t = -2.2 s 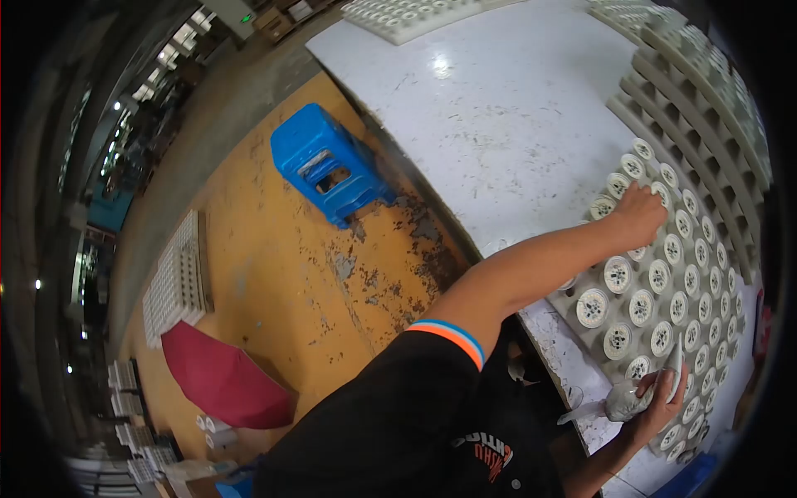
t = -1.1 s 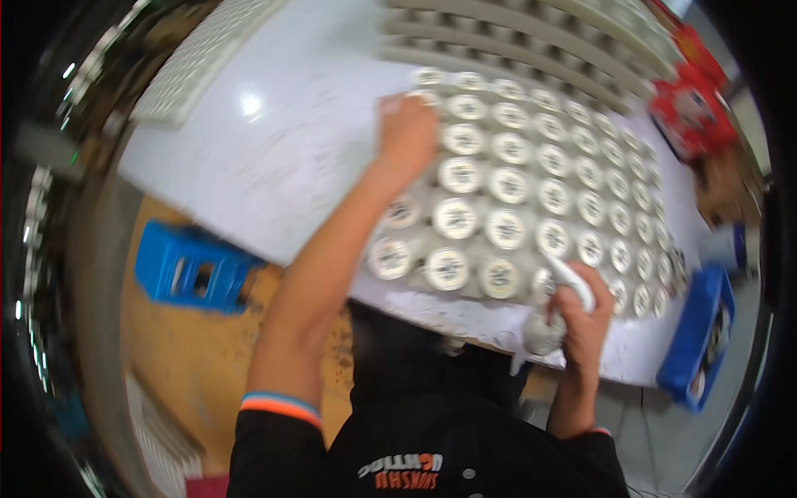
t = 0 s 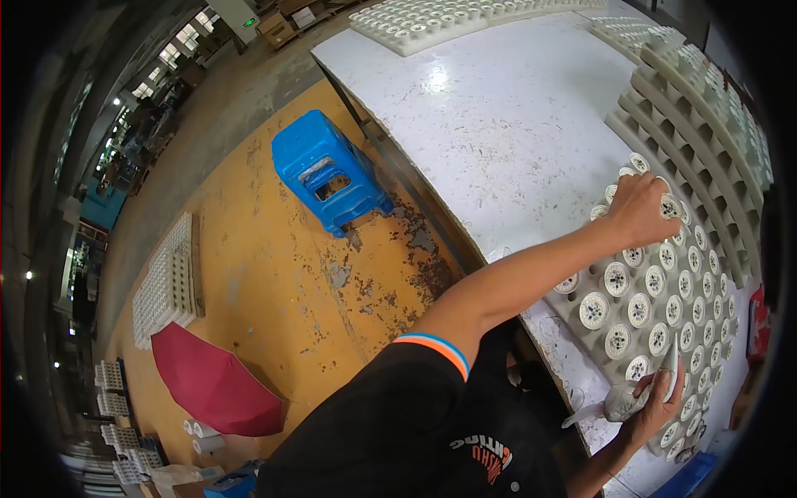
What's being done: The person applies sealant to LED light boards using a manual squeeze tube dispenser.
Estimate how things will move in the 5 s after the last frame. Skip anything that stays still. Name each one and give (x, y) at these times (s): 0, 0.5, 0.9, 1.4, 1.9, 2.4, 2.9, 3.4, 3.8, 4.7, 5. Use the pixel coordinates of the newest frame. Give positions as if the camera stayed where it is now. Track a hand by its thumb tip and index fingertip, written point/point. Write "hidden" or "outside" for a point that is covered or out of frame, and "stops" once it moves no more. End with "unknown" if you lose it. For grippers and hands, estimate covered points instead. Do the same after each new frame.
white sealant squeeze tube: (648, 386) (648, 386) (643, 382) (641, 379) (641, 380) (641, 381) (640, 381) (663, 392) stops
white LED bulb with exposed board: hidden (633, 299) (634, 314) (637, 329) (639, 331) (639, 330) (638, 335) (654, 222) (648, 230) stops
left hand: (669, 225)/(659, 196) (629, 330)/(651, 275) (624, 336)/(650, 292) (622, 348)/(656, 309) (623, 350)/(657, 311) (624, 349)/(656, 310) (623, 353)/(657, 317) (655, 241)/(653, 204) (645, 244)/(644, 211) (649, 190)/(643, 185) (655, 191)/(660, 189)
right hand: (668, 370)/(675, 353) (638, 385)/(654, 365) (630, 377)/(653, 358) (630, 375)/(651, 358) (632, 376)/(649, 361) (632, 376)/(648, 362) (632, 375)/(646, 363) (655, 382)/(665, 368) stops

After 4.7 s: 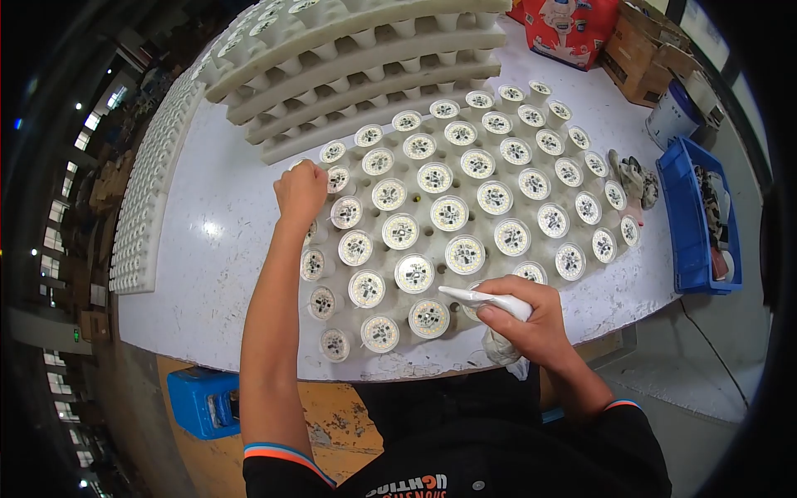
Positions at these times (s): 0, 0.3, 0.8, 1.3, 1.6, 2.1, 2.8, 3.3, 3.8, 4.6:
white sealant squeeze tube: (501, 304) (501, 305) (504, 307) (490, 335) (473, 354) (472, 358) (472, 358) (473, 357) (502, 319) (511, 293)
white LED bulb with exposed board: (336, 179) (336, 179) (338, 178) (363, 281) (398, 320) (413, 332) (415, 333) (415, 333) (304, 189) (339, 179)
left hand: (322, 175)/(317, 178) (322, 173)/(325, 163) (347, 192)/(335, 165) (378, 287)/(344, 245) (414, 331)/(382, 292) (423, 339)/(404, 306) (423, 340)/(407, 309) (422, 339)/(409, 308) (319, 195)/(296, 176) (327, 158)/(325, 157)
right hand: (480, 315)/(474, 294) (478, 317)/(474, 291) (482, 322)/(481, 292) (468, 345)/(466, 315) (455, 360)/(451, 333) (456, 363)/(453, 340) (457, 361)/(454, 341) (457, 362)/(450, 344) (483, 330)/(476, 305) (492, 300)/(489, 280)

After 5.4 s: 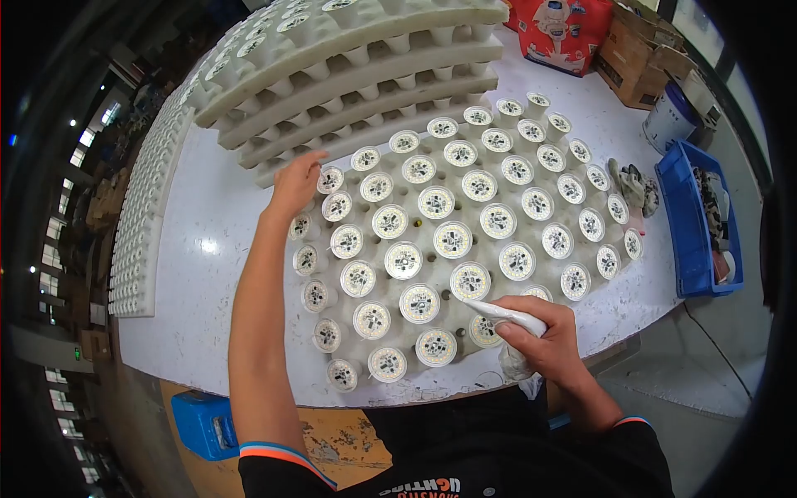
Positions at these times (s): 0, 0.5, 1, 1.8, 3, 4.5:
white sealant squeeze tube: (518, 320) (519, 329) (509, 356) (476, 391) (476, 391) (525, 346)
white LED bulb with exposed board: (329, 181) (324, 179) (353, 295) (419, 374) hidden (324, 172)
left hand: (317, 173)/(322, 153) (327, 199)/(322, 166) (369, 311)/(327, 261) (431, 373)/(394, 344) unknown
right hand: (496, 332)/(494, 305) (498, 341)/(496, 313) (488, 369)/(487, 344) (465, 397)/(459, 374) (467, 395)/(460, 378) (505, 357)/(504, 333)

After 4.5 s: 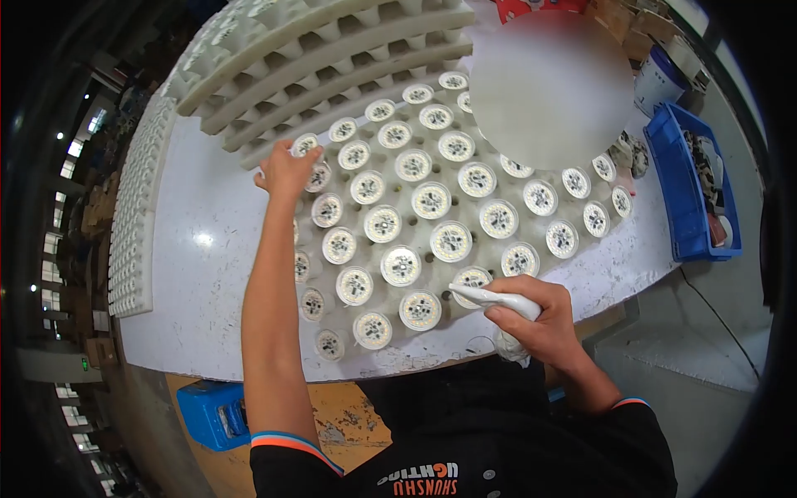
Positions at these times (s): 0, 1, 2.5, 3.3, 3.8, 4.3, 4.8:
white sealant squeeze tube: (508, 303) (504, 334) (493, 326) (468, 319) (466, 320) (467, 320) (499, 314)
left hand: (319, 150)/(290, 146) (408, 323)/(403, 316) (428, 329)/(412, 294) (433, 330)/(423, 289) (432, 330)/(423, 287) (432, 330)/(423, 287) (423, 339)/(416, 308)
right hand: (488, 315)/(485, 290) (484, 348)/(482, 321) (481, 335)/(474, 314) (468, 325)/(457, 311) (464, 327)/(459, 315) (466, 326)/(462, 314) (479, 324)/(478, 305)

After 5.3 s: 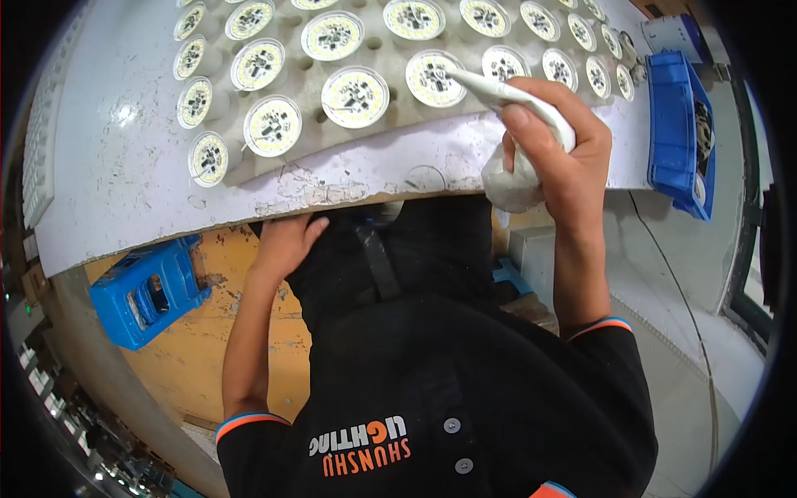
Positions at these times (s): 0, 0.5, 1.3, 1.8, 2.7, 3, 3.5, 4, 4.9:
white sealant squeeze tube: (526, 107) (512, 99) (521, 109) (504, 102) (406, 52) (403, 53) (398, 55) (398, 54) (435, 39)
left hand: (336, 231)/(334, 210) (360, 251)/(361, 217) (348, 44)/(350, 25) (293, 44)/(291, 25) (335, 74)/(326, 20) (339, 71)/(326, 20) (342, 70)/(327, 20) unknown
right hand: (500, 113)/(497, 90) (476, 106)/(472, 79) (494, 112)/(486, 85) (475, 108)/(467, 80) (392, 64)/(399, 40) (390, 63)/(400, 44) (388, 65)/(392, 44) (388, 65)/(394, 46) (414, 47)/(405, 19)

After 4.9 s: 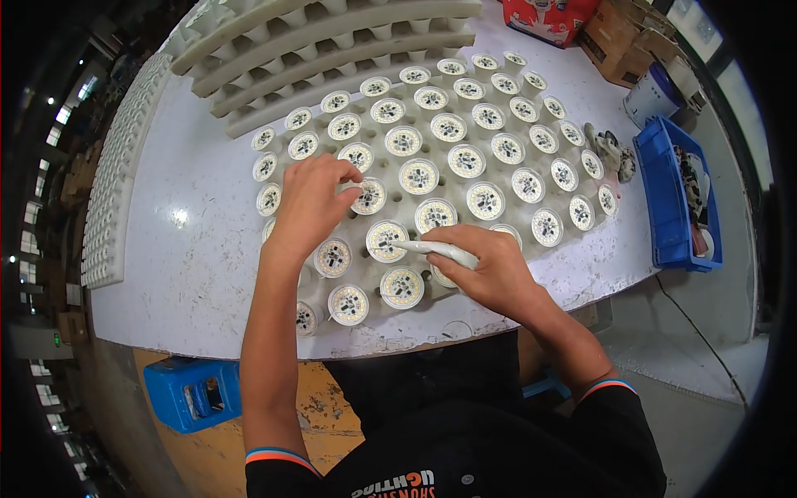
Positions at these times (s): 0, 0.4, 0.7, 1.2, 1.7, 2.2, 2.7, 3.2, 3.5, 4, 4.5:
white sealant squeeze tube: (446, 251) (445, 249) (443, 252) (458, 213) (401, 199) (399, 202) (398, 202) (398, 202) (397, 203) (421, 179) (424, 179)
left hand: (351, 192)/(350, 180) (374, 204)/(372, 195) (340, 193)/(336, 188) (359, 219)/(361, 172) (369, 217)/(355, 181) (369, 218)/(356, 184) (368, 218)/(356, 183) (370, 218)/(357, 183) (370, 216)/(358, 185) (332, 181)/(325, 168) (340, 168)/(335, 162)
right hand: (433, 261)/(426, 238) (431, 259)/(425, 236) (429, 263)/(424, 238) (443, 229)/(441, 197) (400, 211)/(398, 191) (403, 214)/(399, 194) (400, 209)/(407, 197) (399, 208)/(409, 198) (398, 210)/(409, 200) (409, 187)/(405, 172) (412, 188)/(408, 173)

